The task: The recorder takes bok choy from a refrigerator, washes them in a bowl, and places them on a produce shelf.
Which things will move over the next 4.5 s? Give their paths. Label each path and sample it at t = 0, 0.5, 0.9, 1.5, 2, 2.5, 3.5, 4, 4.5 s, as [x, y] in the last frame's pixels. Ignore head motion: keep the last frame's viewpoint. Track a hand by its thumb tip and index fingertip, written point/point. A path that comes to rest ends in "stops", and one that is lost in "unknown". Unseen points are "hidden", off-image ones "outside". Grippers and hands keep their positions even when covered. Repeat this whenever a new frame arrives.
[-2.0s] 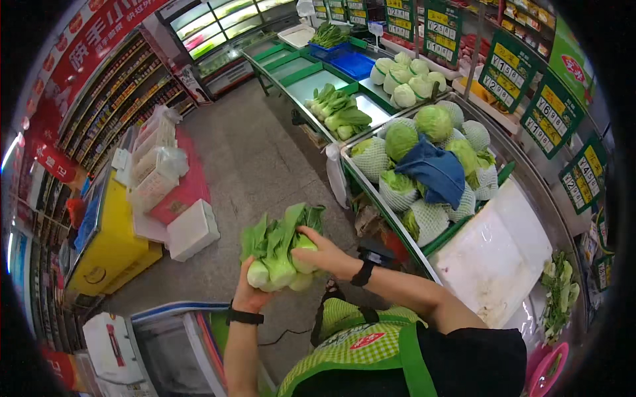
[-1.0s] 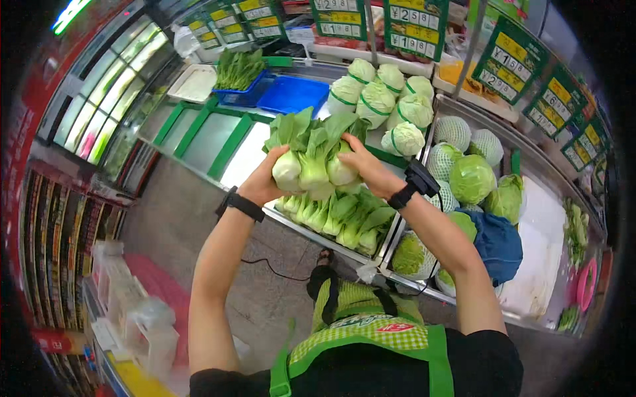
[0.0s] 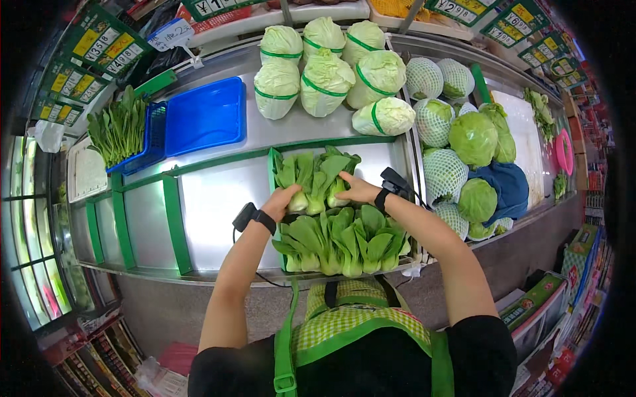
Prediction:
small bok choy head: hidden hidden hidden [567, 150] [567, 150] [567, 150] [563, 147] [554, 146] [568, 149]
left hand: [299, 187]/[302, 188] [285, 190]/[268, 189] [237, 219]/[226, 215] [484, 253]/[476, 237] [548, 231]/[544, 224] [563, 214]/[558, 211] [566, 187]/[561, 185] [569, 201]/[565, 200] [566, 216]/[563, 214]
right hand: [336, 198]/[340, 172] [347, 189]/[341, 170] [455, 234]/[452, 218] [511, 286]/[510, 278] [516, 298]/[515, 296] [556, 262]/[555, 260] [562, 146]/[561, 144] [551, 139]/[553, 133] [568, 141]/[569, 138]

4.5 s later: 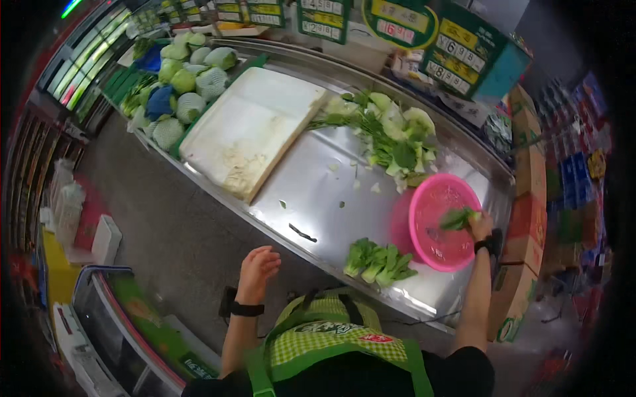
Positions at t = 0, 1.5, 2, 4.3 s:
small bok choy head: [460, 218] [157, 69] [149, 65] hidden
left hand: [264, 250]/[269, 248] [101, 234]/[103, 235] [82, 195]/[85, 195] [83, 175]/[86, 176]
right hand: [478, 213]/[482, 209] [161, 68]/[161, 72] [147, 66]/[151, 68] [139, 63]/[143, 62]

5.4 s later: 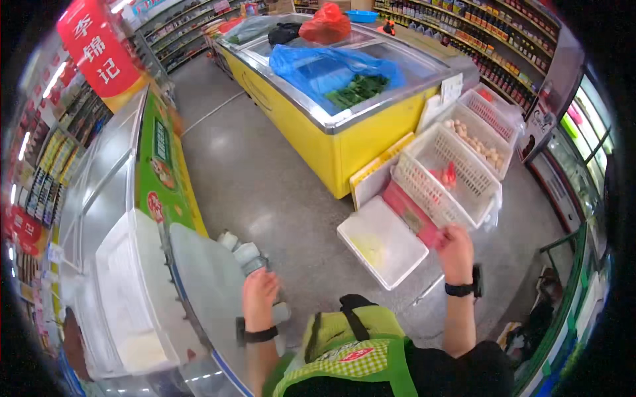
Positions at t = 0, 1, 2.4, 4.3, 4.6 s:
blue plastic bag: [333, 72] [333, 72] [332, 109] [330, 77] [333, 63]
left hand: [259, 275]/[264, 271] [239, 92]/[243, 92] [317, 71]/[320, 70] [326, 75]/[329, 78] [323, 69]/[326, 71]
right hand: [452, 227]/[449, 228] [357, 75]/[360, 72] [409, 116]/[410, 119] [431, 76]/[435, 87] [451, 46]/[459, 43]

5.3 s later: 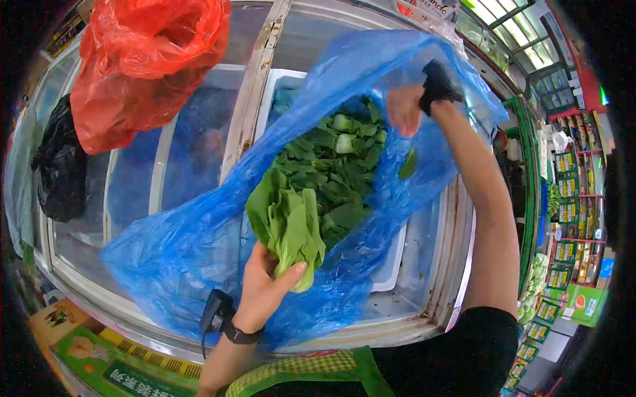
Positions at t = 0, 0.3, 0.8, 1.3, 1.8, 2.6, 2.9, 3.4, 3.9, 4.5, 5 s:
blue plastic bag: [303, 198] [291, 205] stops
bok choy head: [288, 233] [289, 230] [274, 228] [269, 241] [270, 234] [270, 241] [264, 243] [270, 259] [255, 259] [241, 190] [212, 121]
bok choy head: hidden hidden hidden hidden [381, 124] [389, 121] [389, 119] [347, 229] [309, 227] [279, 246] [273, 221]
left hand: [304, 266]/[284, 231] [307, 271]/[285, 234] [305, 300]/[291, 248] [295, 290]/[290, 249] [291, 295]/[284, 258] [293, 297]/[284, 252] [286, 308]/[294, 248] [269, 285]/[305, 237] [245, 272]/[277, 239] [200, 249]/[234, 220] [279, 249]/[251, 221]
right hand: [393, 125]/[396, 129] [364, 130]/[375, 129] [383, 120]/[391, 120] [368, 138]/[363, 133] [379, 132]/[391, 131] [396, 122]/[401, 127] [409, 121]/[416, 123] [378, 224]/[348, 208] [312, 221]/[291, 207] [293, 234]/[270, 224] [295, 219]/[280, 216]

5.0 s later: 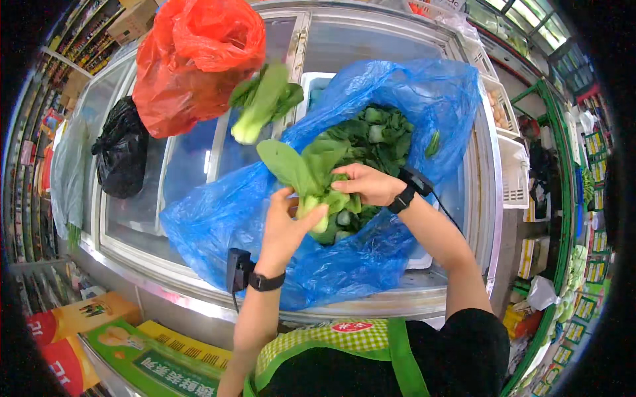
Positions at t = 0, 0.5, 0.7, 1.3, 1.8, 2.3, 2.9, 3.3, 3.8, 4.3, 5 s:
bok choy head: [262, 102] [262, 102] [262, 102] [243, 114] [146, 224] stops
bok choy head: [313, 185] [275, 181] [263, 180] [131, 246] [132, 243] stops
bok choy head: [376, 133] [376, 133] [376, 133] [376, 133] [376, 133] [376, 133] [376, 133] [378, 137] [337, 200] [322, 213] [276, 204]
left hand: [318, 207]/[295, 190] [278, 206]/[286, 175] [273, 216]/[275, 169] [151, 248]/[140, 245] [152, 243]/[151, 246] [153, 277]/[140, 264] [334, 236]/[326, 216] [327, 240]/[321, 222] [309, 222]/[342, 225] [334, 279]/[341, 246] [262, 260]/[312, 217]
right hand: [332, 184]/[320, 185] [346, 149]/[343, 150] [315, 127]/[311, 114] [251, 123]/[234, 112] [163, 240]/[156, 239] [318, 124]/[318, 124] [390, 149]/[385, 134] [389, 142]/[388, 129] [350, 234]/[332, 215] [374, 128]/[374, 122] [380, 155]/[381, 129]

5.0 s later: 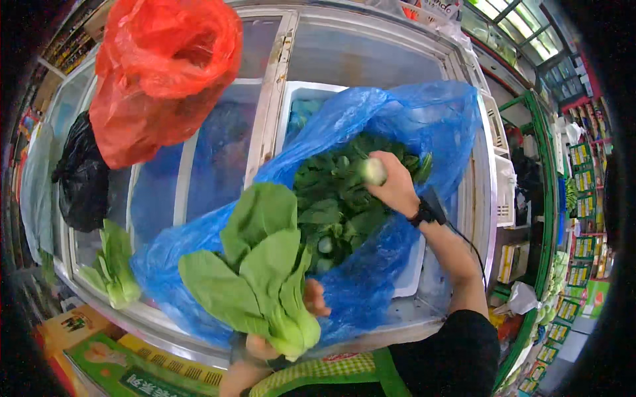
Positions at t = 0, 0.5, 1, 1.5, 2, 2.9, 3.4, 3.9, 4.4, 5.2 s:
bok choy head: [260, 278] [241, 291] [220, 302] [206, 310] [193, 317] [91, 321] [89, 293] [87, 282] [94, 278] [84, 290]
bok choy head: [366, 172] [302, 255] [298, 283] [281, 281] [264, 278] [96, 308] [92, 286] [99, 283] [118, 268] [108, 276]
bok choy head: hidden hidden hidden hidden [376, 177] [129, 269] [107, 276] [112, 261] [131, 269] [131, 269]
left hand: [250, 339]/[300, 273] [237, 346]/[279, 263] [241, 321]/[278, 270] unknown
right hand: [370, 183]/[373, 154] [343, 305]/[328, 293] [385, 155]/[383, 147] [382, 162]/[382, 149] [376, 188]/[371, 162] [160, 306]/[152, 329] [124, 291]/[120, 306] [130, 277]/[105, 266] [286, 214]/[277, 211] [325, 94]/[326, 94]

